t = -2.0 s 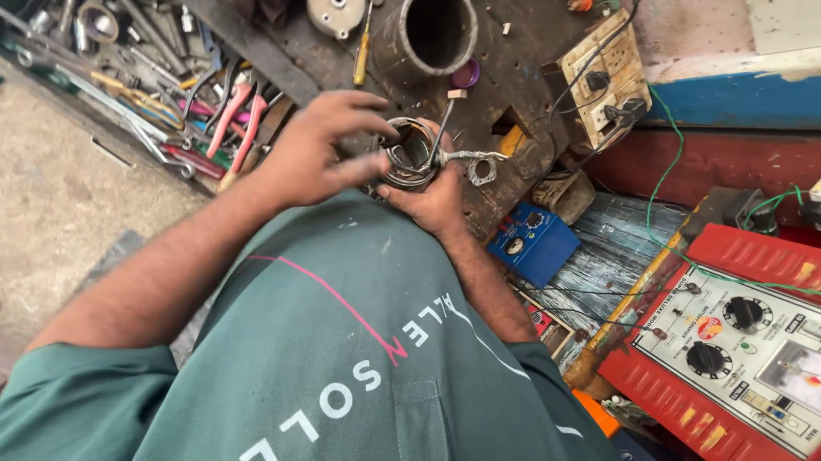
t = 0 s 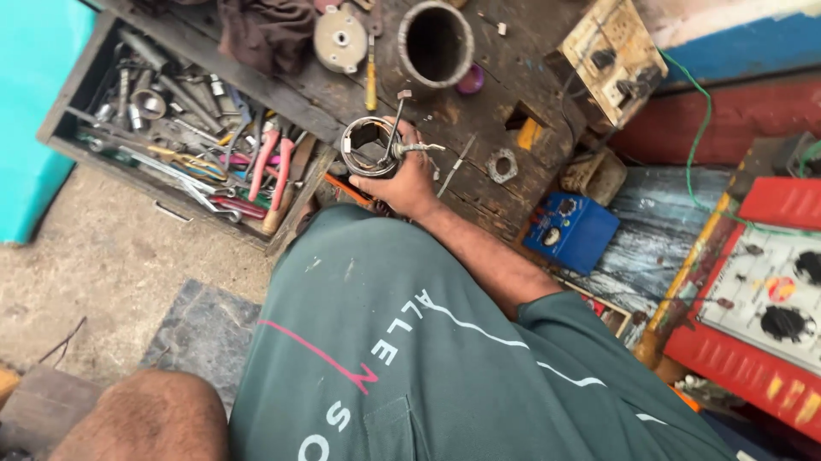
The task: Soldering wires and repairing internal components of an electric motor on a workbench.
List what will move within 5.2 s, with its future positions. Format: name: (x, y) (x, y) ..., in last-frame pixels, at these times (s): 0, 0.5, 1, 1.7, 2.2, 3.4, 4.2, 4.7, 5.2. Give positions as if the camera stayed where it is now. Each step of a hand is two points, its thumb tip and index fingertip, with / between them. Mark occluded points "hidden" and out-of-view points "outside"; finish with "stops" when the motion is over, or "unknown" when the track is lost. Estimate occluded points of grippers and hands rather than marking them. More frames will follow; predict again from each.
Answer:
cylindrical motor stator with windings and leads: (372, 147) (341, 96) (342, 93) (342, 107) (339, 98) (321, 98) stops
small metal brush holder ring: (503, 165) (503, 165) (503, 165) (503, 165) (503, 165) (497, 181) (474, 165) (465, 154) (453, 128)
right hand: (355, 180)/(386, 121) (316, 125)/(359, 79) (369, 129)/(388, 98) (390, 83)/(381, 80) (394, 129)/(387, 125) (474, 193)/(513, 162) (478, 169)/(456, 161) (458, 160)/(467, 144) (448, 146)/(473, 122)

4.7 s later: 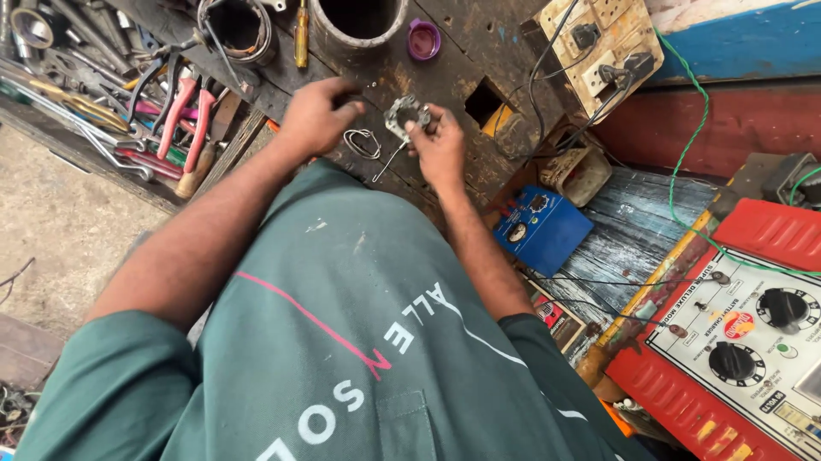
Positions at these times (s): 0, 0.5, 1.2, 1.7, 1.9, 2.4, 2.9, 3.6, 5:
small metal brush holder ring: (408, 118) (396, 85) (402, 86) (402, 86) (402, 86) (402, 86) (402, 86) (402, 86) hidden
short black sleeved wire with copper tip: hidden hidden outside (453, 67) (433, 122) (411, 161) (395, 176) (382, 170) (416, 21)
round yellow tin of soldering flux: outside outside outside hidden hidden hidden hidden hidden (453, 14)
left hand: (359, 107)/(358, 89) (371, 57)/(366, 78) (346, 118)/(337, 103) (359, 136)/(350, 108) (423, 129)/(421, 92) (400, 168)/(399, 156) (387, 184)/(387, 171) (376, 176)/(370, 168) (406, 63)/(390, 59)
right hand: (407, 124)/(421, 106) (395, 106)/(428, 80) (463, 8)/outside (450, 85)/(449, 73) (423, 143)/(426, 130) (423, 161)/(421, 149) (402, 173)/(401, 172) (389, 165)/(390, 167) (435, 86)/outside

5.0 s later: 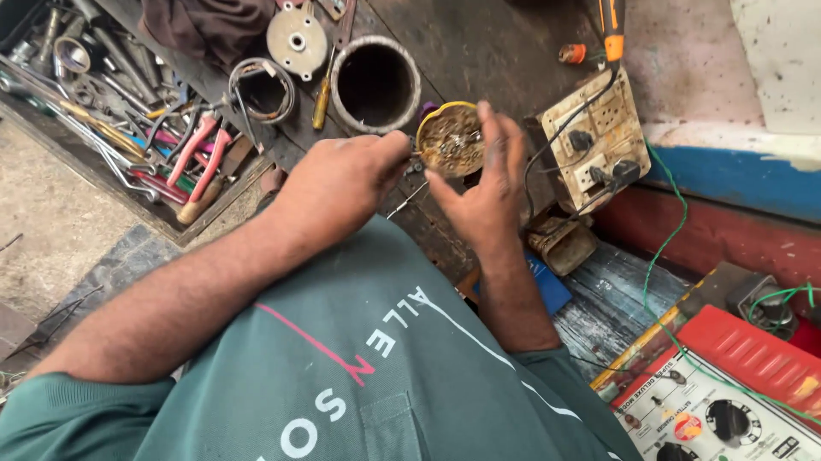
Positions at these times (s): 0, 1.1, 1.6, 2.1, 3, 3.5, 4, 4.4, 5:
short black sleeved wire with copper tip: (413, 154) hidden hidden hidden hidden hidden hidden (374, 191) (320, 191)
round yellow tin of soldering flux: (452, 140) (419, 187) (422, 190) (421, 193) (416, 196) (415, 201) (410, 204) (461, 144) (488, 71)
left hand: (402, 166)/(388, 158) (390, 199)/(379, 190) (401, 199)/(382, 198) (395, 201)/(383, 194) (390, 200)/(382, 186) (386, 200)/(379, 188) (385, 202)/(377, 189) (385, 201)/(378, 198) (313, 207)/(316, 191)
right hand: (430, 174)/(486, 102) (401, 208)/(448, 148) (401, 210)/(449, 149) (401, 210)/(447, 150) (396, 210)/(441, 154) (395, 211)/(442, 153) (391, 212)/(438, 154) (435, 157)/(496, 98) (472, 95)/(511, 67)

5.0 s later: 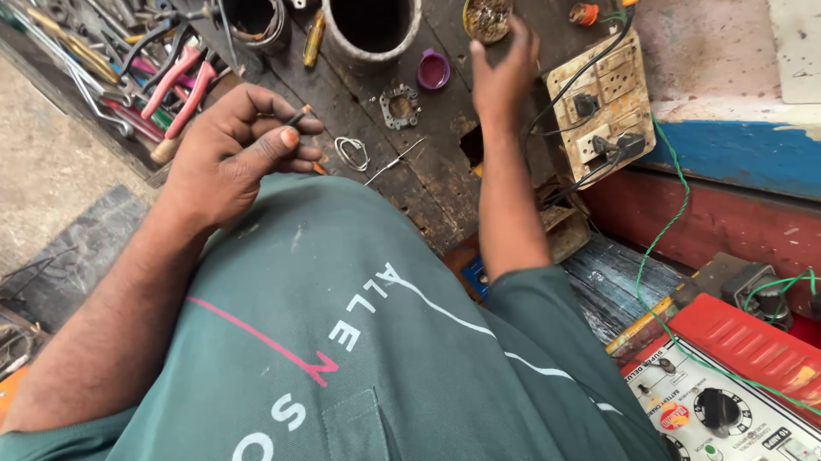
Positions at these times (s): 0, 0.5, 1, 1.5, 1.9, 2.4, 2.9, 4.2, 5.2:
short black sleeved wire with copper tip: (296, 118) (354, 155) (320, 202) (317, 203) (314, 206) (304, 161) (303, 106) (381, 9) (395, 53)
round yellow tin of soldering flux: (488, 18) outside stops
thin metal applicator rod: (395, 161) (395, 161) (395, 161) (395, 161) (395, 161) (395, 161) (418, 160) (470, 95) (463, 64)
left hand: (287, 134)/(292, 118) (334, 162)/(341, 154) (305, 218)/(309, 182) (285, 208)/(300, 193) (288, 222)/(300, 207) (289, 181)/(301, 164) (296, 129)/(304, 110) (365, 35)/(372, 21) (382, 67)/(386, 58)
right hand: (471, 51)/(513, 20) (379, 170)/(376, 147) (329, 211)/(328, 187) (321, 219)/(327, 203) (310, 216)/(325, 205) (443, 157)/(445, 154) (424, 152)/(425, 159) (482, 110)/(486, 102) (475, 76)/(480, 69)

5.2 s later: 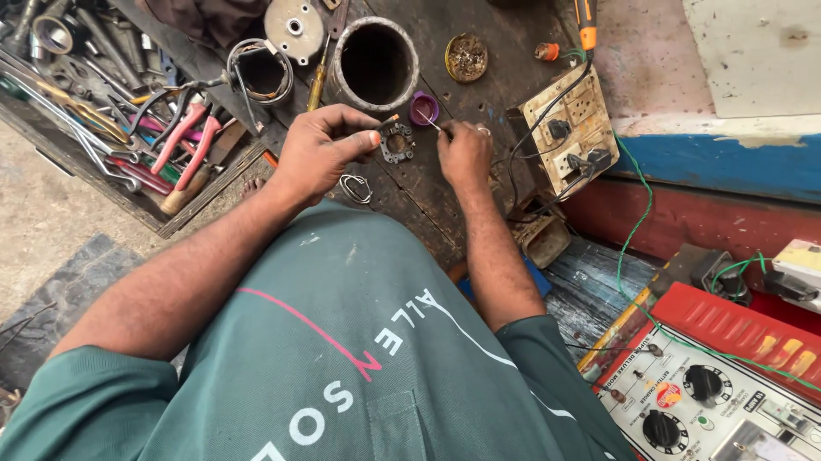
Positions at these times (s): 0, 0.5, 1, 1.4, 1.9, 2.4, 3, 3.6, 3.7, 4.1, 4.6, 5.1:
short black sleeved wire with copper tip: (384, 124) (407, 116) (411, 129) (413, 124) (408, 116) (404, 116) (401, 117) (397, 116) (397, 116) (389, 108) (373, 104) (378, 105)
thin metal applicator rod: (434, 124) (444, 144) (445, 156) (443, 157) (413, 179) (332, 176) (321, 172) (312, 173) (313, 172) (391, 160) (396, 129) (394, 130)
left hand: (374, 136)/(375, 128) (393, 136)/(400, 103) (401, 149)/(419, 128) (394, 131)/(402, 129) (391, 126)/(391, 127) (384, 127)/(387, 127) (381, 129)/(384, 129) (377, 128)/(380, 129) (377, 128)/(380, 129) (370, 122)/(374, 120) (355, 118)/(359, 116) (360, 119)/(364, 117)
right hand: (442, 131)/(446, 124) (463, 153)/(466, 143) (464, 163)/(466, 153) (462, 165)/(465, 156) (471, 180)/(476, 166) (454, 169)/(458, 152) (453, 165)/(456, 149) (450, 166)/(455, 150) (449, 166)/(455, 149) (458, 162)/(463, 149) (423, 135)/(429, 128) (423, 138)/(429, 130)

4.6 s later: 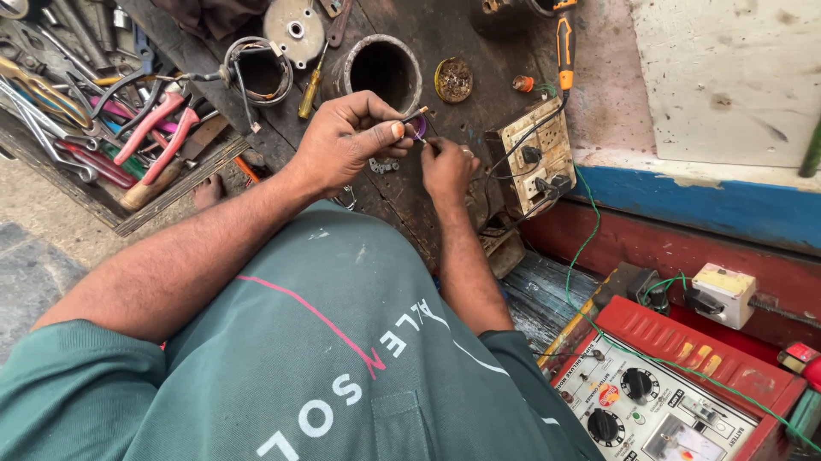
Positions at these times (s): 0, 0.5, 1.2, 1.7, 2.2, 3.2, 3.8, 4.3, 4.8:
short black sleeved wire with copper tip: (413, 115) (416, 116) (422, 121) (421, 121) (429, 127) (403, 120) (401, 107) (404, 125) (412, 125)
thin metal applicator rod: (422, 140) (424, 141) (458, 152) (457, 151) (496, 167) (424, 135) (422, 136) (423, 132) (478, 153)
left hand: (396, 127)/(397, 125) (399, 128)/(399, 126) (404, 131)/(407, 129) (402, 133)/(404, 132) (408, 137)/(413, 134) (397, 133)/(406, 123) (392, 120)/(401, 119) (396, 134)/(404, 131) (406, 137)/(410, 142)
right hand: (426, 145)/(431, 140) (428, 148)/(433, 141) (461, 170)/(467, 157) (459, 169)/(467, 156) (490, 177)/(496, 167) (427, 144)/(432, 135) (426, 143)/(431, 134) (429, 142)/(432, 135) (485, 163)/(491, 149)

